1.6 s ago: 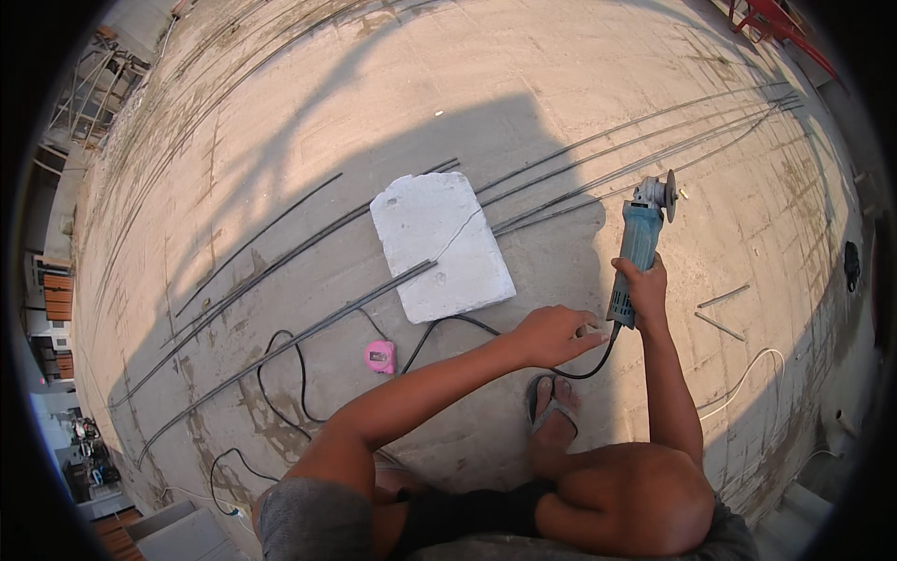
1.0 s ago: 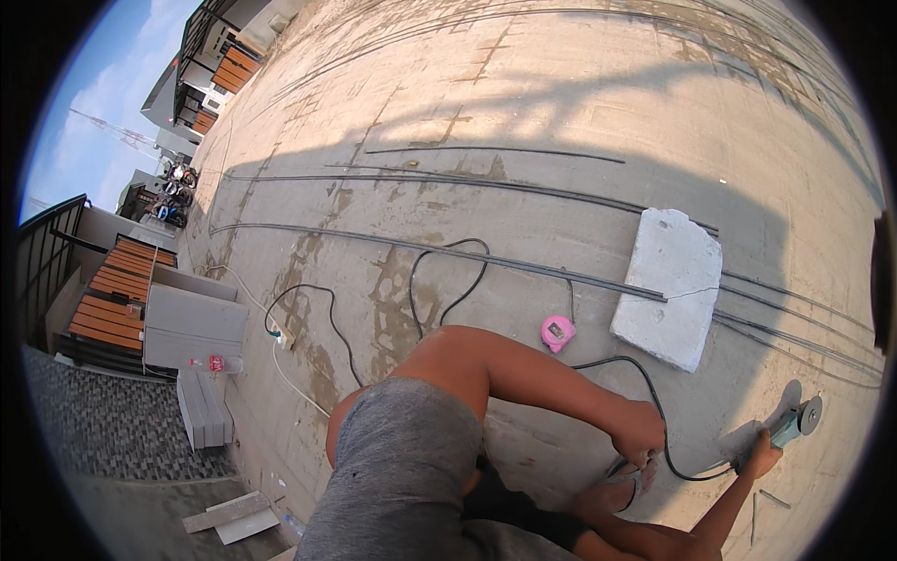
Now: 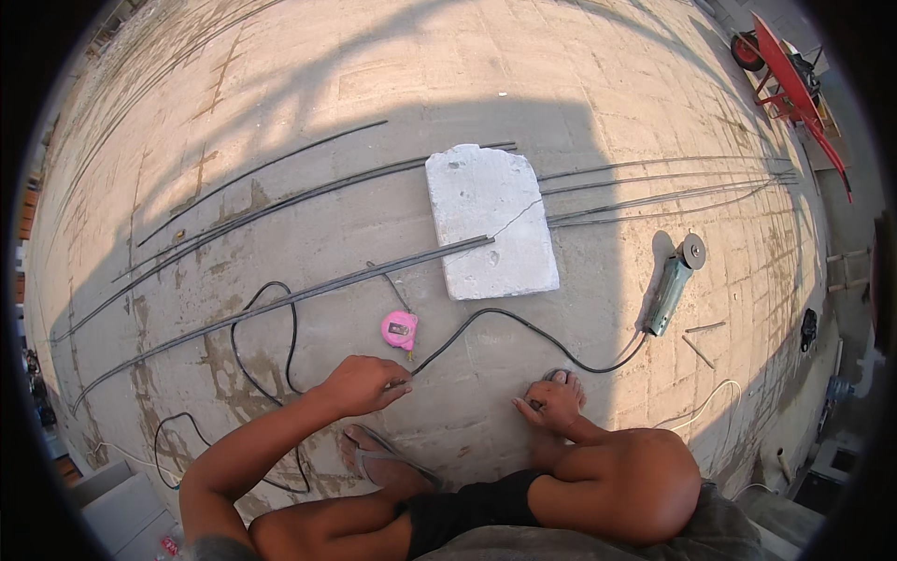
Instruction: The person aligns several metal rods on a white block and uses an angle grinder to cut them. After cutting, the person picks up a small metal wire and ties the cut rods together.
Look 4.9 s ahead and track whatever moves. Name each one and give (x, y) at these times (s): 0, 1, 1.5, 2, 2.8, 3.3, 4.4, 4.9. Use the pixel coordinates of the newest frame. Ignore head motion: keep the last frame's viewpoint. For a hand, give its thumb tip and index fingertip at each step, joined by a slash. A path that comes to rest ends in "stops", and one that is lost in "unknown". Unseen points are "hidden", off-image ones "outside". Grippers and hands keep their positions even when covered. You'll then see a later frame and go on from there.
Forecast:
left hand: (407, 393)/(405, 381) (479, 400)/(479, 392) (471, 418)/(474, 406) (470, 418)/(477, 410) (495, 417)/(501, 407) (515, 408)/(520, 393) (508, 402)/(509, 390) (540, 408)/(542, 399)

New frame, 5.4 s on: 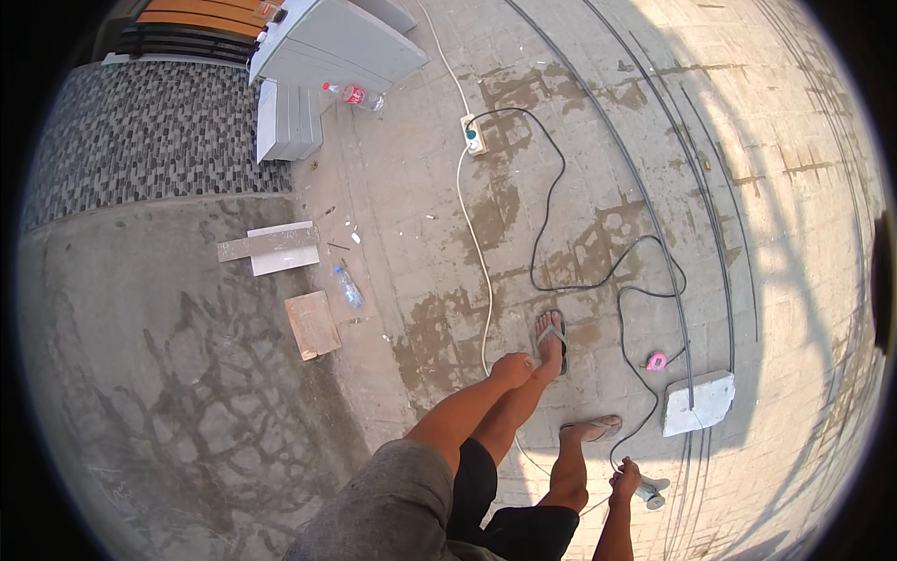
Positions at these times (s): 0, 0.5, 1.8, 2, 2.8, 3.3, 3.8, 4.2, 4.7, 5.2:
thin metal tie wire: hidden hidden (433, 90) (424, 101) (512, 109) (476, 485) outside outside outside (632, 527)
left hand: (533, 369)/(533, 366) (471, 259)/(471, 259) (429, 94)/(427, 89) (424, 102)/(423, 102) (491, 109)/(488, 110) (455, 442)/(458, 422) outside outside outside (688, 506)/(699, 505)
right hand: (627, 457)/(622, 461) (645, 309)/(643, 318) (463, 169)/(461, 176) (460, 172)/(458, 180) (507, 135)/(529, 139) (478, 529)/(491, 517) outside outside outside (634, 526)/(631, 524)

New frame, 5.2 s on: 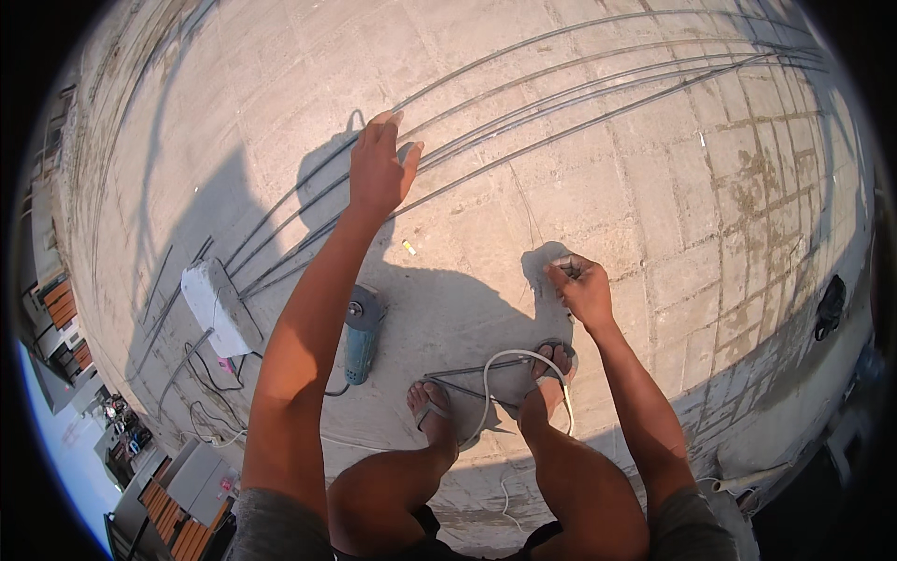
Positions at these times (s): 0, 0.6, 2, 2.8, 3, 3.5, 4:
bundle of long metal rods: (469, 136) (477, 120) (495, 126) (496, 126) (498, 126) (496, 129) (505, 139)
thin metal tie wire: (559, 266) (547, 264) (514, 203) (521, 195) (520, 193) (494, 154) (493, 163)
left hand: (417, 146)/(399, 114) (442, 116)/(429, 96) (474, 106)/(455, 91) (464, 88)/(456, 84) (465, 92)/(472, 94) (469, 111)/(478, 118) (491, 105)/(497, 106)
right hand: (548, 268)/(550, 271) (535, 267)/(538, 271) (510, 205)/(512, 218) (515, 200)/(520, 205) (514, 199)/(520, 207) (487, 160)/(501, 175) (495, 172)/(499, 188)

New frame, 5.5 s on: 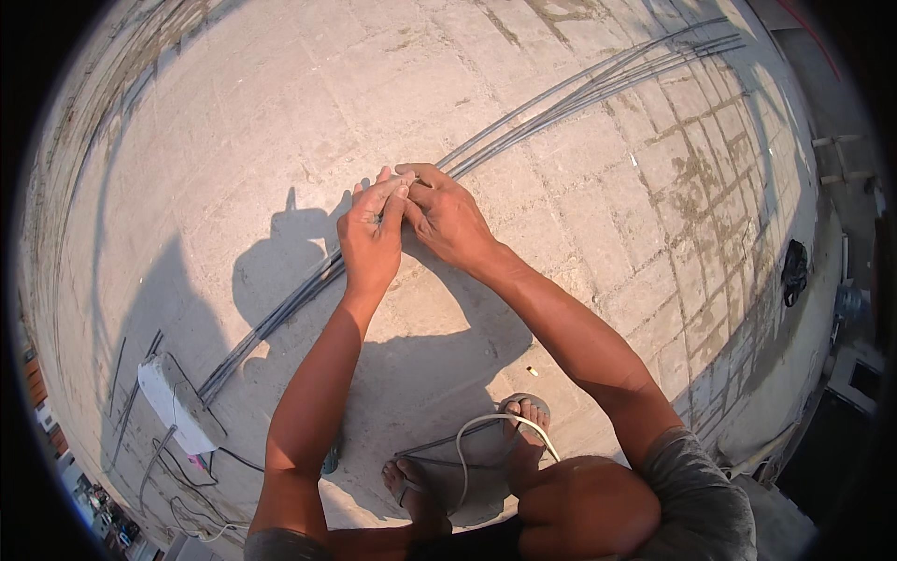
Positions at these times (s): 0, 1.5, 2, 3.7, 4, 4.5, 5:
bundle of long metal rods: (435, 177) (418, 199) (419, 207) (408, 211) stops
thin metal tie wire: (404, 180) (402, 176) (423, 163) (420, 195) (423, 198) (415, 189) (417, 190)
left hand: (401, 191)/(408, 181) (408, 224)/(401, 207) (407, 222)/(400, 207) (421, 214)/(415, 199) (417, 220)/(418, 206) (418, 213)/(418, 200) (423, 227)/(403, 184)
right hand: (405, 202)/(404, 198) (406, 174)/(419, 201) (413, 166)/(414, 195) (426, 194)/(441, 196) (445, 196)/(452, 197) (432, 192)/(436, 190) (434, 199)/(442, 196)

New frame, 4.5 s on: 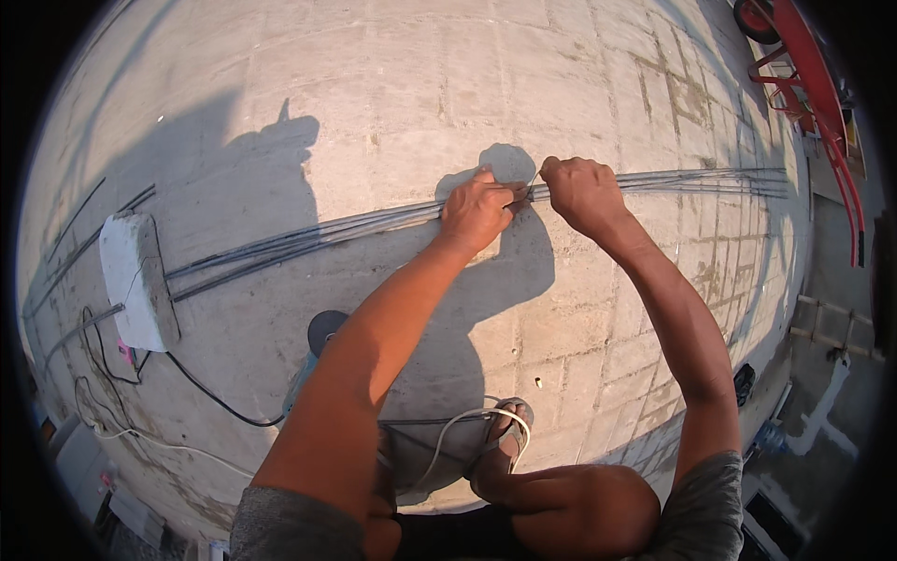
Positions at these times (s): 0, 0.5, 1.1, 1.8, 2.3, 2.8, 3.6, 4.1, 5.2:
bundle of long metal rods: (505, 196) (504, 197) (504, 201) (494, 195) (487, 194) (369, 231) stops
left hand: (515, 204)/(521, 193) (514, 218)/(521, 173) (518, 216)/(521, 176) (528, 228)/(513, 178) (523, 209)/(517, 178) (289, 34)/(371, 37) (159, 208)/(156, 163) (231, 306)/(229, 271) (182, 332)/(180, 327)
right hand: (550, 197)/(552, 197) (547, 204)/(551, 203) (549, 238)/(557, 243) (580, 195)/(580, 201) (557, 236)/(555, 241) (158, 367)/(118, 272) (89, 189)/(148, 118) (277, 404)/(274, 393) (300, 466)/(316, 464)

